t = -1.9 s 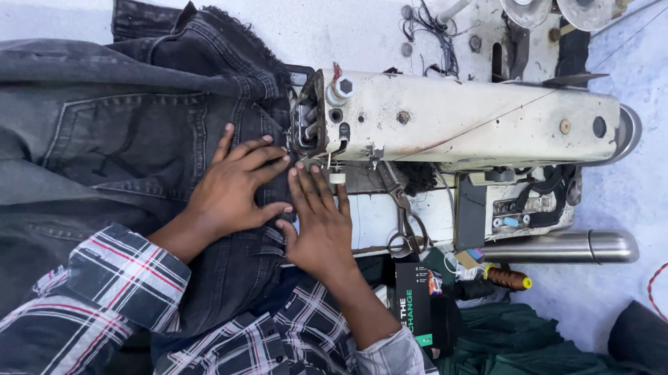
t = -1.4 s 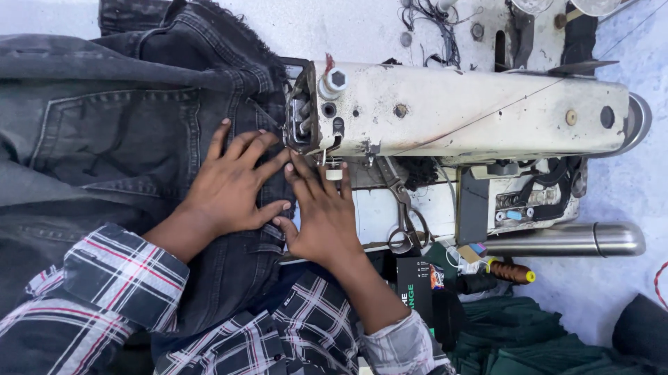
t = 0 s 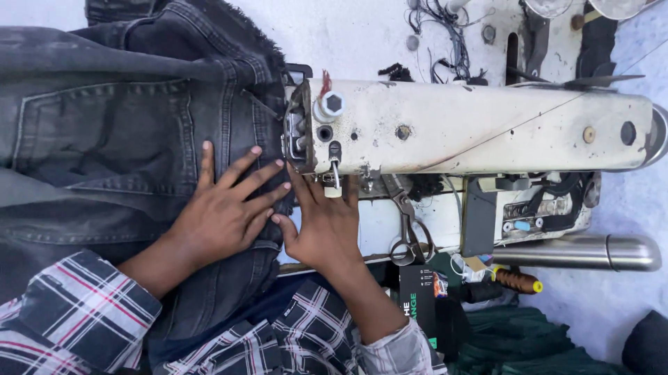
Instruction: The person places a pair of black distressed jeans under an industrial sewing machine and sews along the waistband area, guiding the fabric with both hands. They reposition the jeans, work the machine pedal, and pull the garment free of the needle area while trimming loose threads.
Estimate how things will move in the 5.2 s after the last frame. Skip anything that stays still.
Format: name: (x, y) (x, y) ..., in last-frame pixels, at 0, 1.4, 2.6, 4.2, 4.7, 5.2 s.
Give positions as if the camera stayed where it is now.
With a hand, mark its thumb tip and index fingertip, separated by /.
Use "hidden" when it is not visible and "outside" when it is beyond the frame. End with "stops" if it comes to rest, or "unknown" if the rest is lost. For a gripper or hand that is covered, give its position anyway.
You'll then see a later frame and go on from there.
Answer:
black distressed jeans: (146, 154) (140, 148) (154, 142) (52, 146) outside outside
left hand: (268, 217)/(282, 189) (264, 201)/(277, 173) (261, 194)/(278, 174) unknown
right hand: (275, 216)/(291, 162) (277, 201)/(294, 174) (285, 192)/(304, 167) (203, 276)/(193, 248) unknown

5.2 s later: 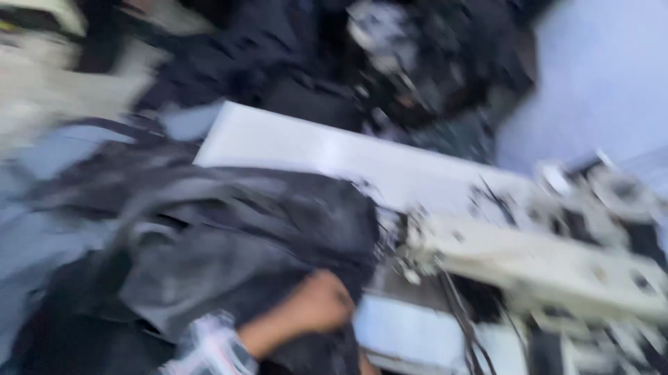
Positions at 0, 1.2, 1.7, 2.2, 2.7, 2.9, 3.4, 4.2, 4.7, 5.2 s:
black distressed jeans: (230, 260) (275, 245) (286, 247) (278, 252) (281, 245) (281, 241) (280, 235) (290, 237) (295, 235) (298, 235)
left hand: (349, 314)/(348, 315) (347, 275)/(342, 269) (365, 279)/(366, 268) (357, 279)/(362, 268) (360, 287)/(372, 267) (359, 285)/(370, 265) (362, 271)/(368, 264) (366, 289)/(380, 278) (367, 290)/(379, 280) (366, 293)/(382, 284)

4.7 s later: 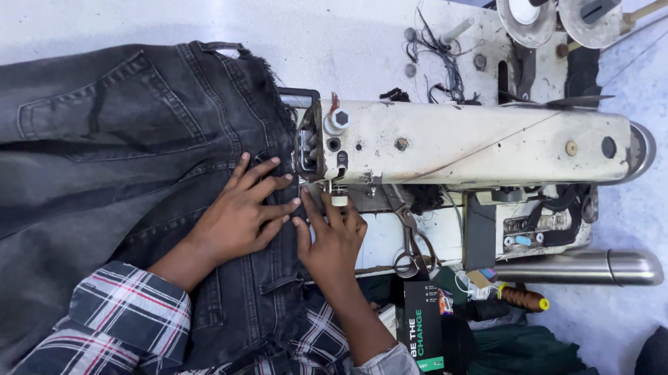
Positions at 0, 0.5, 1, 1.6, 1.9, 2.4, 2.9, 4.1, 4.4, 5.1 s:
black distressed jeans: (151, 177) (159, 173) (173, 164) (166, 151) (173, 152) (111, 187) (110, 229) (147, 238) (142, 235) (140, 230)
left hand: (282, 223)/(295, 206) (283, 225)/(301, 207) (283, 219)/(300, 202) (282, 219)/(294, 196) (284, 214)/(294, 193) (55, 276)/outside outside (267, 201)/(279, 182) (281, 210)/(288, 188) (265, 191)/(275, 173)
right hand: (296, 220)/(304, 192) (297, 219)/(305, 190) (299, 216)/(309, 198) (300, 206)/(307, 193) (305, 200)/(309, 190) (290, 322)/(274, 289) (263, 311)/(254, 287) (282, 207)/(288, 197) (295, 206)/(312, 191) (269, 222)/(270, 210)

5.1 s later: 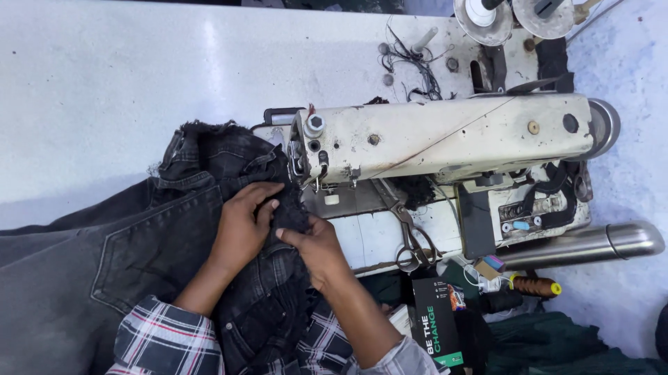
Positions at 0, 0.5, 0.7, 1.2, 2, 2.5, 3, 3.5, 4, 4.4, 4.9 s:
left hand: (272, 202)/(280, 185) (276, 216)/(283, 200) (278, 222)/(282, 207) (276, 219)/(283, 199) (282, 231)/(292, 207) (284, 230)/(292, 215) (291, 230)/(289, 211) stops
right hand: (280, 231)/(280, 221) (280, 245)/(285, 239) (283, 247)/(287, 244) (276, 257)/(272, 226) (284, 243)/(283, 242) (290, 238)/(290, 237) (291, 248)/(308, 247) (291, 248)/(294, 192) (290, 250)/(298, 197) stops

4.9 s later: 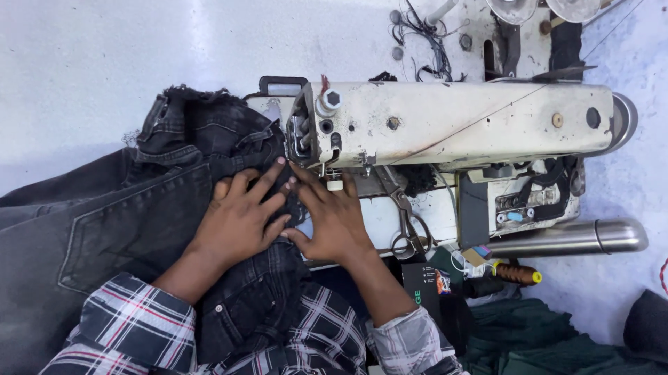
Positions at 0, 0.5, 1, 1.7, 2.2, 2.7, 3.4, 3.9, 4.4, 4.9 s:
black distressed jeans: (151, 214) (164, 208) (175, 202) (184, 190) (179, 197) (201, 185) (176, 184) (169, 183) (177, 179) (195, 171)
left hand: (286, 220)/(286, 189) (288, 218)/(287, 189) (287, 217)/(289, 187) (289, 211)/(292, 189) (289, 215)/(294, 188) (288, 206)/(294, 187) (284, 196)/(288, 182) (281, 210)/(295, 196) (284, 208)/(298, 185) (285, 206)/(300, 184)
right hand: (285, 233)/(296, 183) (287, 231)/(297, 178) (288, 229)/(298, 177) (291, 221)/(297, 185) (295, 214)/(304, 179) (297, 207)/(314, 180) (293, 200)/(298, 206) (295, 203)/(295, 171) (299, 203)/(307, 173) (301, 203)/(311, 175)

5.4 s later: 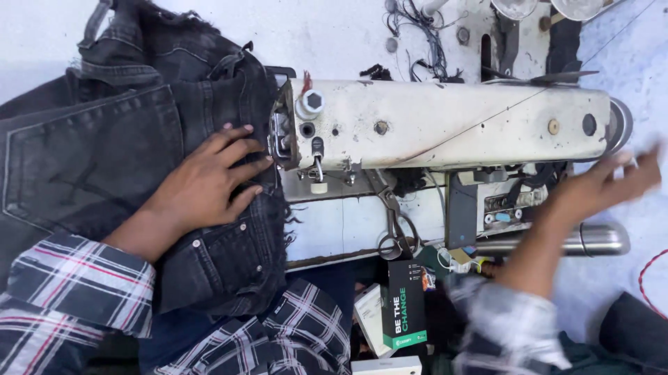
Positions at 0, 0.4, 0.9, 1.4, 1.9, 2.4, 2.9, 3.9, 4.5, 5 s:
black distressed jeans: (136, 156) (137, 163) (138, 166) (135, 168) (141, 164) (139, 165) (138, 160) (123, 173) (122, 172) (121, 184)
left hand: (259, 191)/(270, 165) (260, 198)/(265, 157) (259, 198)/(275, 165) (261, 199)/(277, 170) (262, 200)/(280, 170) (260, 202)/(279, 171) (258, 197)/(274, 167) (259, 196)/(256, 170) (257, 195)/(254, 169) (264, 226)/(253, 217)
right hand: (610, 149)/(628, 139) (612, 102)/(602, 94) (612, 101)/(606, 93) (614, 131)/(628, 115) (616, 102)/(606, 93) (623, 114)/(623, 99) (486, 186)/(491, 187) (334, 164)/(325, 153) (460, 251)/(465, 247) (416, 274)/(420, 259)

